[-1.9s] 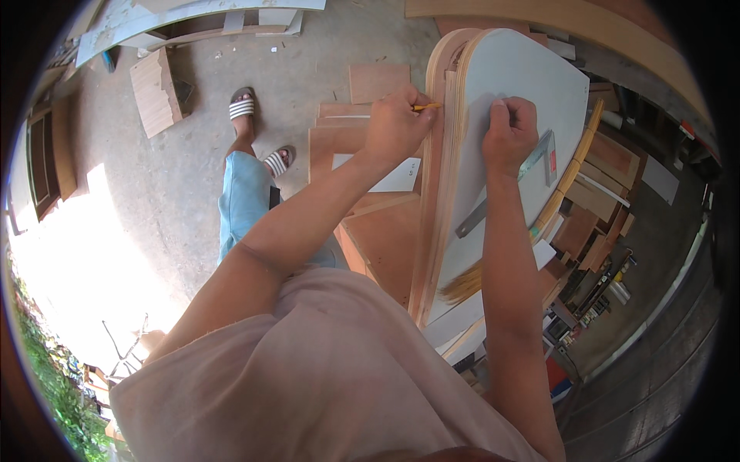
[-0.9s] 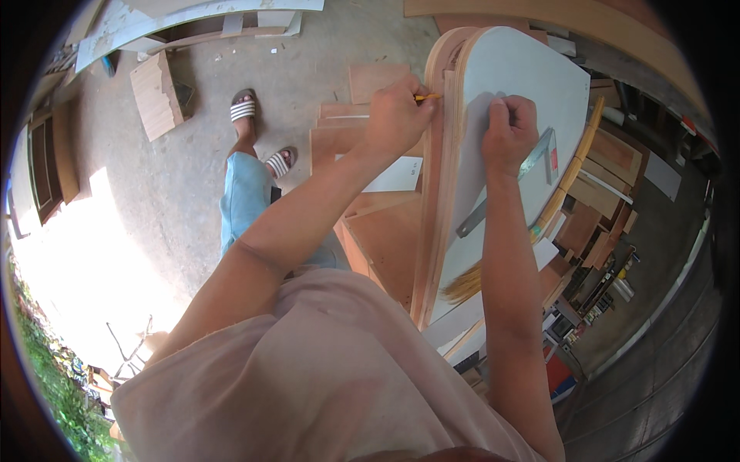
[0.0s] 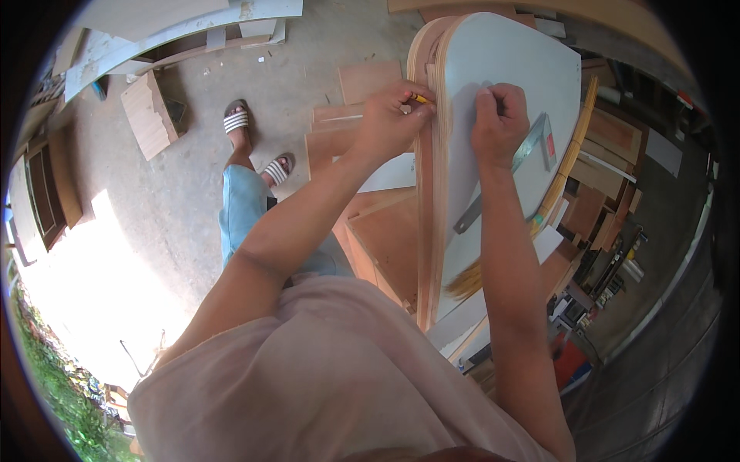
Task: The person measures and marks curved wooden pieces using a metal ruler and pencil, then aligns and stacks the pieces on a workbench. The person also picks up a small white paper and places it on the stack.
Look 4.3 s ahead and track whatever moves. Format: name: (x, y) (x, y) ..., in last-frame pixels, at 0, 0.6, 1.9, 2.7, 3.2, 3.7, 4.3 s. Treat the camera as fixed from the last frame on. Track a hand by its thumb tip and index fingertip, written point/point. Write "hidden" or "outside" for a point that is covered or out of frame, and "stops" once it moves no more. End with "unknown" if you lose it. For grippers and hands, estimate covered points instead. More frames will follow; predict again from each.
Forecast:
yellow pencil: (421, 99) (406, 100) (407, 97) (406, 102) (405, 103) (402, 96) (402, 54)
left hand: (430, 109)/(425, 97) (413, 102)/(413, 95) (414, 99)/(410, 93) (416, 101)/(410, 95) (415, 101)/(411, 96) (414, 94)/(409, 89) (415, 57)/(410, 56)

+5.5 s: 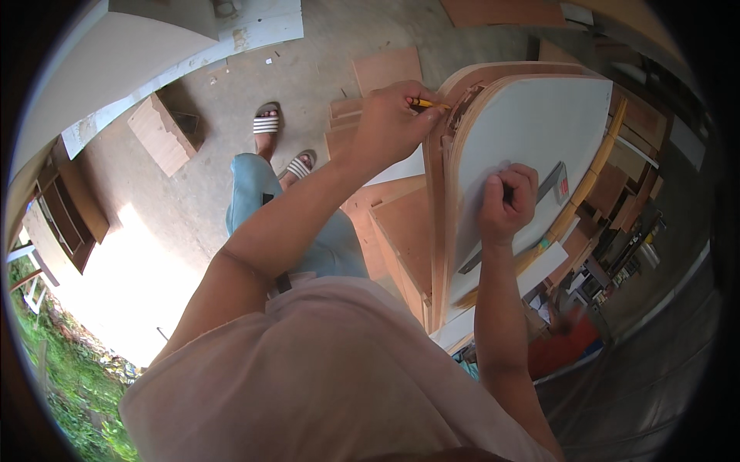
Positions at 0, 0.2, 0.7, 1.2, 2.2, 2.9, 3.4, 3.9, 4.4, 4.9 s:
yellow pencil: (427, 104) (427, 108) (441, 77) (455, 55) (485, 28) (488, 27) (497, 28) (493, 29) (493, 31) (362, 58)
left hand: (435, 113)/(431, 107) (433, 120)/(429, 114) (437, 102)/(435, 97) (445, 92)/(442, 89) (475, 76)/(468, 73) (477, 73)/(470, 69) (487, 75)/(481, 71) (492, 76)/(486, 72) (494, 73)/(489, 70) (377, 76)/(370, 72)

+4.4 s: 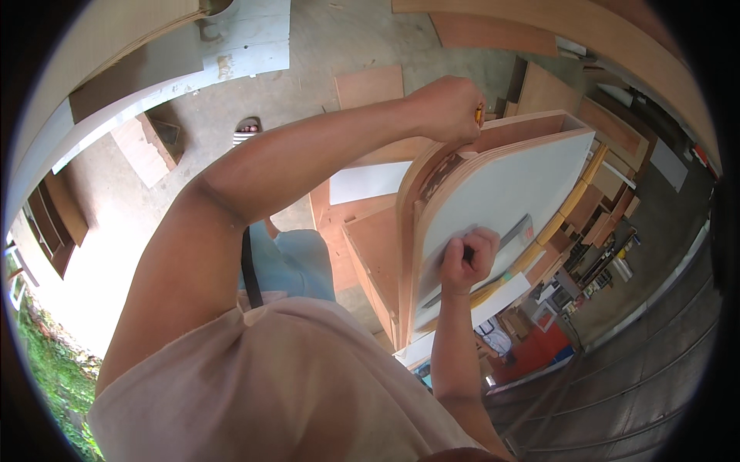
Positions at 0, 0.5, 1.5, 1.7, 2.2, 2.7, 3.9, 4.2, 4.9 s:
yellow pencil: (479, 115) (344, 207) (386, 387) (459, 310) (527, 367) stops
small plywood block with one white face: (441, 174) (441, 174) (441, 174) (440, 166) (439, 151) (433, 161) stops
left hand: (473, 133)/(470, 128) (358, 140)/(352, 133) (338, 312)/(344, 289) (342, 236)/(342, 211) (468, 123)/(473, 113) (462, 151)/(465, 144) (448, 160)/(450, 148) (450, 157)/(447, 145) (450, 154)/(448, 143)
right hand: (457, 239)/(463, 241) (460, 228)/(462, 230) (402, 293)/(409, 285) (461, 254)/(466, 248) (327, 240)/(383, 216) (371, 193)/(412, 192) stops

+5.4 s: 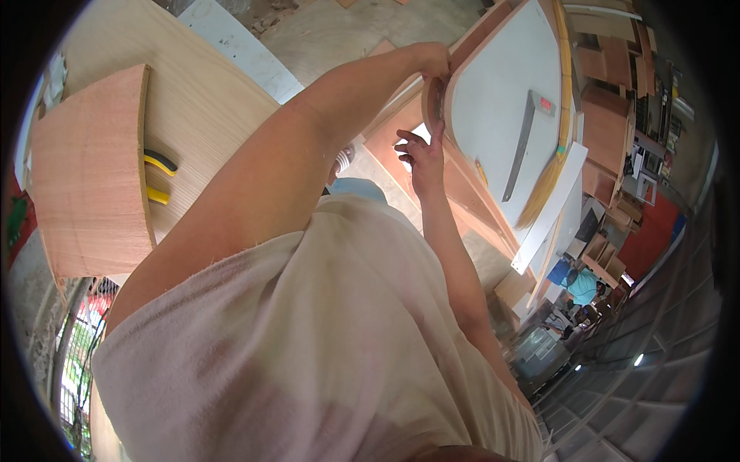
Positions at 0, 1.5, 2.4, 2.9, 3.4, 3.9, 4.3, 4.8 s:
yellow pencil: (481, 172) (488, 143) (489, 177) stops
small plywood block with one white face: (442, 97) (432, 90) (462, 75) (467, 68) (466, 73) (443, 94) (450, 93) (453, 94)
left hand: (447, 84)/(444, 76) (438, 64)/(448, 27) (457, 70)/(458, 61) (465, 72)/(460, 65) (467, 78)/(467, 66) (455, 47)/(463, 31) (431, 85)/(442, 87) (448, 85)/(458, 86)
right hand: (411, 142)/(436, 122) (494, 148)/(493, 143) (426, 148)/(447, 139) (433, 147)/(448, 149) (429, 120)/(443, 117) (441, 117)/(448, 107) (445, 124)/(453, 106) (444, 123)/(450, 106)

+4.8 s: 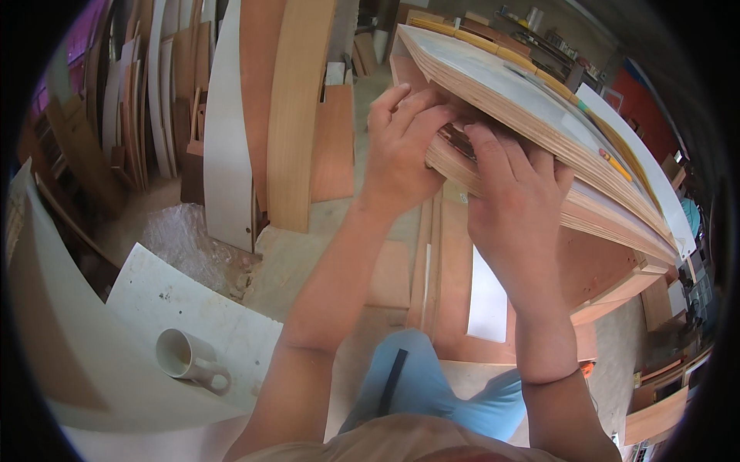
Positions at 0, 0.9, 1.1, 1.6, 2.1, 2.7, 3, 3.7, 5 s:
small plywood block with one white face: (460, 129) (434, 127) (438, 124) (433, 121) (449, 123) (441, 116) (336, 210) (457, 296) (454, 318)
left hand: (447, 146)/(453, 112) (429, 136)/(427, 101) (438, 132)/(432, 96) (432, 137)/(426, 100) (465, 148)/(440, 91) (458, 127)/(420, 78) (270, 223)/(338, 178) (424, 290)/(465, 279) (438, 296)/(471, 297)
right hand: (498, 183)/(475, 129) outside/(542, 426) outside/(562, 412) (530, 380)/(527, 337) (484, 325)/(500, 315) (481, 326)/(492, 322) (488, 322)/(499, 312) (459, 321)/(466, 311) (558, 359)/(559, 358)

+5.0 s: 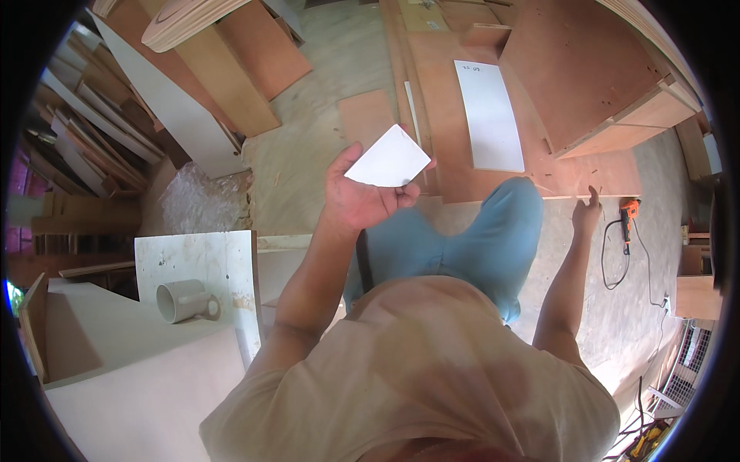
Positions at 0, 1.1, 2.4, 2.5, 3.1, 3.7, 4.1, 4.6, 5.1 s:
small plywood block with one white face: (390, 159) (384, 146) (330, 125) (287, 121) outside outside outside (180, 3) (162, 9)
left hand: (353, 141)/(406, 127) (394, 171)/(345, 112) (327, 182)/(267, 91) (297, 177)/(217, 94) (174, 5)/outside (160, 6)/outside outside (145, 36)/(154, 36) (156, 35)/(160, 9)
right hand: (588, 193)/(589, 191) (567, 207)/(569, 198) (389, 112)/(366, 115) (349, 105)/(321, 104) (316, 3)/outside (238, 45)/outside (226, 46)/outside (226, 43)/outside (226, 35)/outside

